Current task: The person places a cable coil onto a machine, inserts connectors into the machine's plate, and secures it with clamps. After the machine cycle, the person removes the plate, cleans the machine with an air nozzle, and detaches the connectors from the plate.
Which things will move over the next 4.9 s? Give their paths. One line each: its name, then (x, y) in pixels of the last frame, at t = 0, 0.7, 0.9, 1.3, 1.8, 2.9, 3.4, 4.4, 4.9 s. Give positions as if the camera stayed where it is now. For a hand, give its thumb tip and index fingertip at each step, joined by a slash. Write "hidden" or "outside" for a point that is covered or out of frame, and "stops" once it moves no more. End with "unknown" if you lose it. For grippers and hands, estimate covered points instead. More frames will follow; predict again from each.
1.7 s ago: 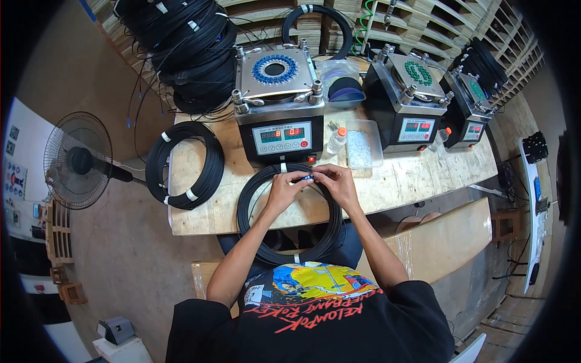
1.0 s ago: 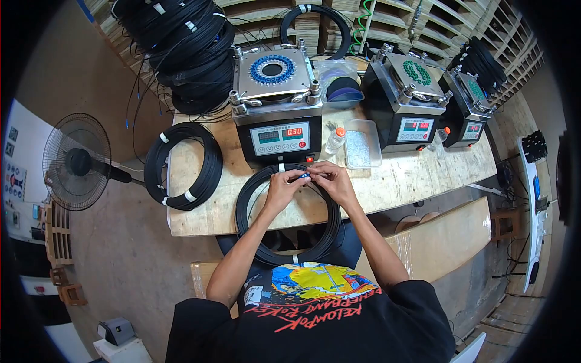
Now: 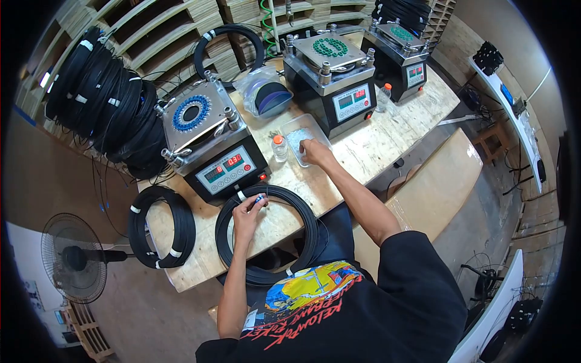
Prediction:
right hand: (305, 157)/(302, 151) (297, 145)/(295, 142) (274, 173)/(274, 170) (262, 196)/(261, 192) (261, 197)/(261, 193) (261, 196)/(259, 193) (260, 197)/(259, 193) (259, 194)/(258, 191) (260, 192)/(257, 188)

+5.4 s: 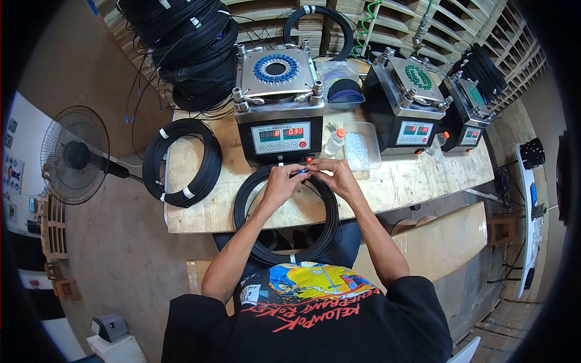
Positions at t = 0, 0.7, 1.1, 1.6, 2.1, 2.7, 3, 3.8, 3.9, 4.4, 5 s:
left hand: (307, 174)/(307, 168) (302, 171)/(301, 166) (291, 174)/(292, 166) (241, 178)/(241, 168) (237, 181)/(235, 180) (228, 176)/(225, 180) (221, 180)/(222, 183) (202, 192)/(237, 193) (192, 171)/(231, 189) (248, 176)/(249, 172) (245, 168)/(242, 169)
right hand: (313, 174)/(308, 165) (309, 176)/(303, 166) (314, 177)/(308, 166) (311, 178)/(315, 166) (310, 187)/(316, 168) (312, 185)/(318, 171) (311, 186)/(315, 169) (314, 188)/(317, 175) (314, 187)/(317, 175) (315, 187)/(317, 174) (312, 178)/(316, 178)

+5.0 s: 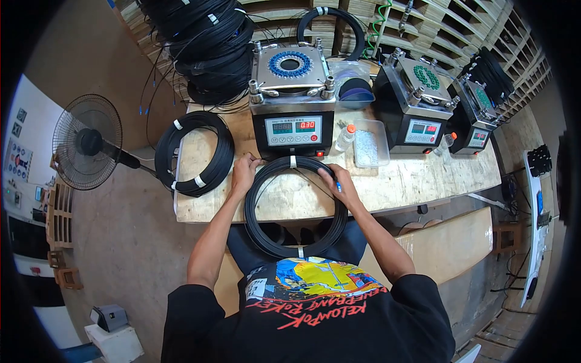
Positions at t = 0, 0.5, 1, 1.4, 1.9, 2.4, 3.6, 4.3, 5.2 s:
left hand: (257, 160)/(254, 162) (258, 160)/(254, 164) (256, 167)/(254, 168) (253, 174)/(252, 171) (249, 180)/(252, 174) (256, 190)/(258, 179) (259, 183)/(253, 180) (261, 199)/(253, 184) (262, 193)/(257, 174)
right hand: (322, 171)/(326, 171) (338, 163)/(332, 165) (346, 162)/(339, 162) (339, 175)/(336, 171) (342, 177)/(337, 176) (334, 178)/(332, 174) (324, 187)/(336, 172) (328, 183)/(335, 169) (326, 178)/(334, 164)

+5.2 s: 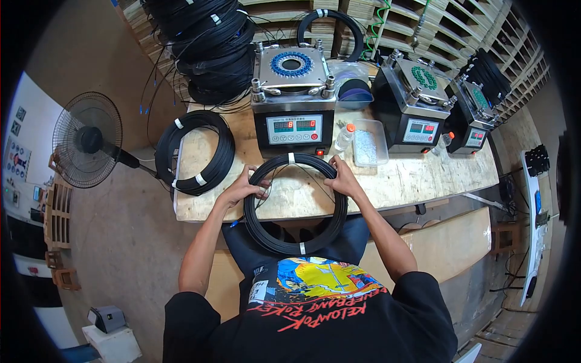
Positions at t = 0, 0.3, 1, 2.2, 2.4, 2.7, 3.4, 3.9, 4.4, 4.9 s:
left hand: (263, 191)/(258, 172) (260, 191)/(262, 170) (265, 181)/(263, 158) (262, 195)/(258, 194) (260, 193)/(258, 193) (262, 191)/(259, 192) (265, 175)/(258, 169) (264, 175)/(255, 170) (262, 182)/(259, 177) (260, 182)/(259, 172)
right hand: (326, 177)/(334, 162) (326, 183)/(330, 167) (323, 180)/(314, 164) (319, 196)/(323, 187) (317, 198)/(319, 192) (313, 199)/(318, 197) (313, 196)/(307, 193) (292, 196)/(290, 195) (305, 196)/(298, 193) (272, 197)/(265, 191)

